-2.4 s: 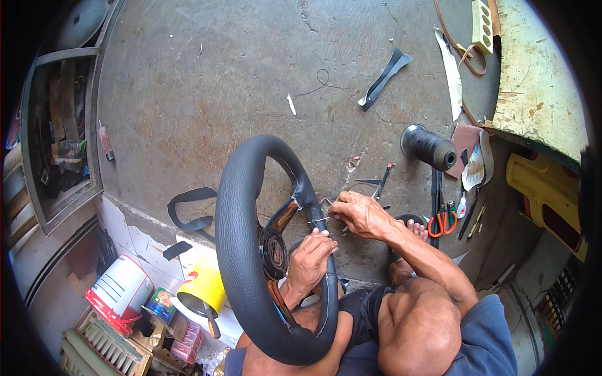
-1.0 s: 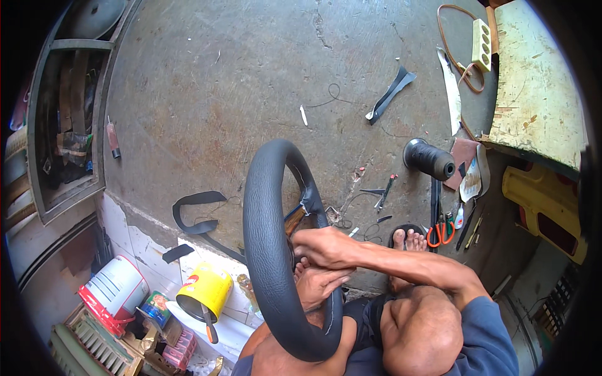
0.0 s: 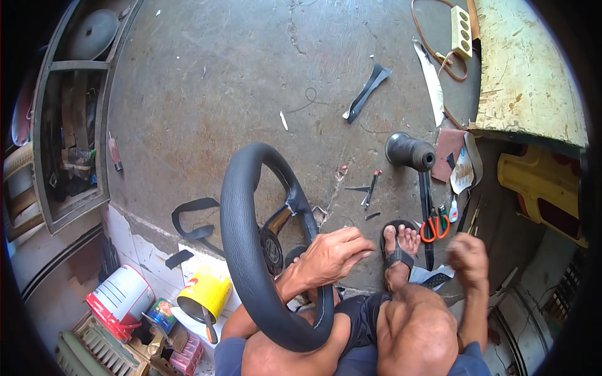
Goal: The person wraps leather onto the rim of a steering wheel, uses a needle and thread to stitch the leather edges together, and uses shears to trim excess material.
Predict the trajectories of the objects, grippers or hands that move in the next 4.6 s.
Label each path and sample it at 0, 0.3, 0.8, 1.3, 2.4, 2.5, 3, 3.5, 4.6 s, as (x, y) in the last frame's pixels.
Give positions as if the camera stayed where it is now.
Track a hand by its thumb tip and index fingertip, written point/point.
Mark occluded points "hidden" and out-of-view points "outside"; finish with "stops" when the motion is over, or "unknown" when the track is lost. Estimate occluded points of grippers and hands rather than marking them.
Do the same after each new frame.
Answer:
sewing needle with black thread: hidden hidden hidden hidden hidden hidden (326, 223) (316, 230) (311, 234)
left hand: (364, 256)/(367, 249) (371, 284)/(375, 281) (362, 303)/(375, 296) (303, 233)/(301, 234) (309, 235)/(316, 235) (311, 234)/(317, 234) stops
right hand: (450, 247)/(450, 250) (511, 247)/(519, 243) (332, 252)/(324, 249) (339, 253)/(328, 250) (346, 261)/(337, 256) (348, 260)/(340, 256) (349, 229)/(339, 219) (326, 237)/(328, 234) (325, 234)/(320, 229)

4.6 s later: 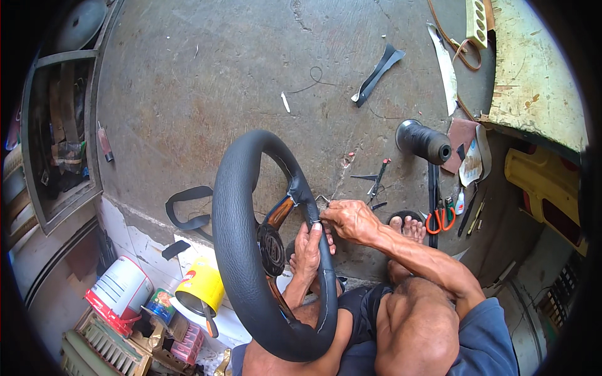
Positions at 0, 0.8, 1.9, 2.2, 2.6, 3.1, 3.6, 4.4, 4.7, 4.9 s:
black leather-wrapped steering wheel: (272, 245) (276, 242) (277, 242) (276, 241) (278, 240) (279, 239) (283, 240) (270, 239) (278, 237) (269, 244)
left hand: (319, 225)/(322, 221) (312, 225)/(324, 226) (315, 225)/(323, 223) (315, 225)/(322, 222) (319, 231)/(324, 225) (323, 236)/(327, 225) (327, 243)/(324, 226) (332, 242)/(335, 219) (346, 264)/(352, 258) (377, 274)/(383, 271)
right hand: (331, 222)/(325, 217) (334, 220)/(326, 217) (338, 215)/(338, 210) (328, 218)/(326, 215) (311, 230)/(310, 225) (290, 255)/(289, 252) (391, 215)/(389, 216) (542, 229)/(552, 226) (534, 238)/(544, 225) (400, 276)/(400, 239)

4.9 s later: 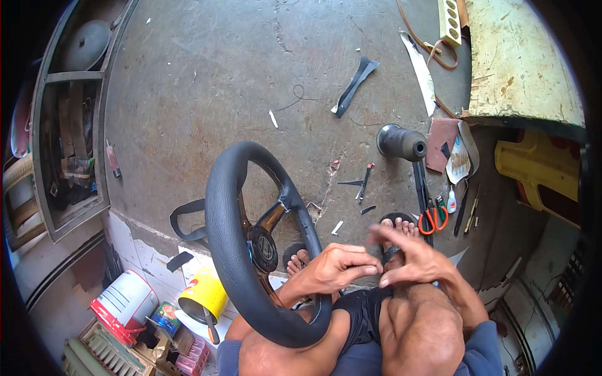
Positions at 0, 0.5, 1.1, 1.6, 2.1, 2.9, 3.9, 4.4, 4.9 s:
left hand: (370, 273)/(376, 269) (347, 266)/(351, 261) (364, 302)/(369, 300) (303, 229)/(308, 229) (308, 230)/(312, 231) (306, 225)/(313, 226) (312, 241)/(310, 235) (314, 247)/(313, 240) (314, 247)/(313, 239)
right hand: (394, 274)/(393, 238) (517, 231)/(519, 236) (319, 241)/(318, 242) (337, 247)/(328, 244) (342, 256)/(328, 248) (346, 256)/(343, 251) (331, 224)/(331, 217) (322, 227)/(323, 224) (322, 228)/(320, 223)

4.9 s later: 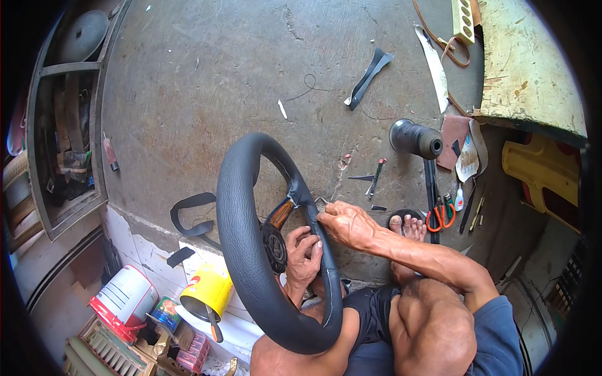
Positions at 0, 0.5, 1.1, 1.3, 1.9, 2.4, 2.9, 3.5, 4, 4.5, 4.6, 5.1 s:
left hand: (318, 245)/(317, 237) (318, 245)/(317, 237) (318, 245)/(318, 237) (318, 245)/(319, 239) (322, 249)/(321, 245) (323, 250)/(322, 247) (331, 259)/(331, 257) (309, 258)/(317, 254) (308, 225)/(320, 226) (315, 223)/(320, 229) (313, 222)/(319, 228) (311, 225)/(327, 228)
right hand: (327, 226)/(324, 220) (324, 221)/(325, 218) (325, 221)/(325, 218) (321, 229)/(317, 226) (325, 231)/(320, 227) (324, 232)/(320, 226) (332, 221)/(329, 215) (324, 235)/(327, 232) (343, 252)/(346, 245) (372, 264)/(371, 259) stops

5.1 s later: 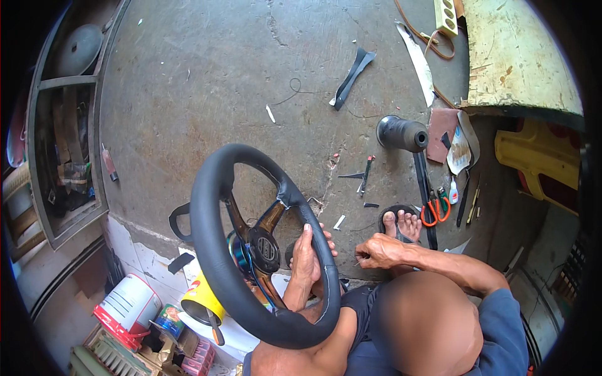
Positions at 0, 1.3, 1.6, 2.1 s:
black leather-wrapped steering wheel: (264, 246) (264, 239) (271, 236) (275, 245)
sewing needle with black thread: hidden (447, 153) (351, 215) (321, 219)
left hand: (305, 225)/(321, 228) (302, 223)/(307, 228) (312, 218)/(314, 221) (320, 222)/(319, 222)
right hand: (364, 263)/(364, 257) (451, 168)/(447, 153) (367, 218)/(367, 212) (336, 225)/(331, 217)

